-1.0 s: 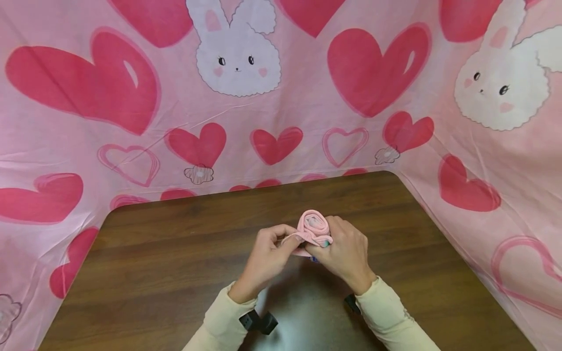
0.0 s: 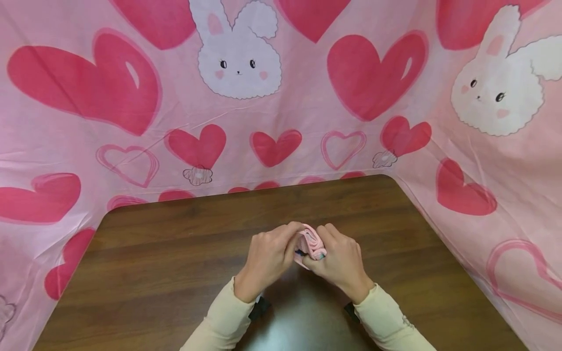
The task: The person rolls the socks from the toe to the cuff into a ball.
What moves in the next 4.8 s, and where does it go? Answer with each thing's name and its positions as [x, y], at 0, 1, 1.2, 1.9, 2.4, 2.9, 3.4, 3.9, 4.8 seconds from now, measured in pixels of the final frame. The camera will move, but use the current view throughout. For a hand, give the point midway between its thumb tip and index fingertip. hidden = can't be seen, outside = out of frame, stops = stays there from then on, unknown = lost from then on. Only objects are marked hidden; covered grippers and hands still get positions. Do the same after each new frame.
pink socks with blue pattern: [310, 245] [303, 267] [302, 264] [307, 252] [315, 245] [315, 244] [317, 258] [316, 261] [309, 223]
left hand: [303, 234] [303, 245] [300, 243] [297, 245] [303, 258] [297, 245] [300, 234] [305, 236] unknown
right hand: [308, 252] [304, 273] [303, 266] [308, 254] [321, 243] [323, 243] [330, 251] [333, 257] [330, 215]

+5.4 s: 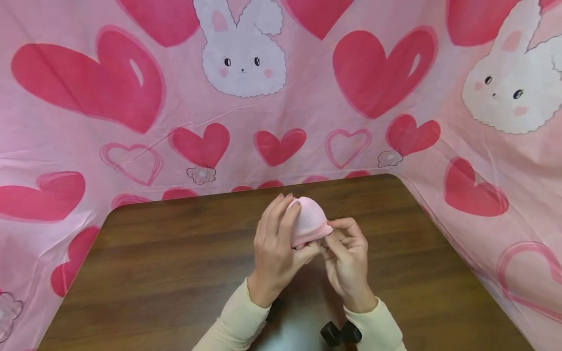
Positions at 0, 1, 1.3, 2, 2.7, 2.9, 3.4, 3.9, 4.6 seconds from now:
pink socks with blue pattern: [308, 222] [301, 234] [292, 232] [291, 226] [291, 226] [289, 227] [287, 233] [285, 241] [285, 247]
left hand: [310, 222] [294, 223] [284, 221] [280, 220] [275, 222] [275, 221] [274, 225] [275, 234] [276, 242]
right hand: [328, 229] [328, 229] [319, 235] [312, 221] [308, 222] [306, 224] [302, 230] [298, 237] [297, 244]

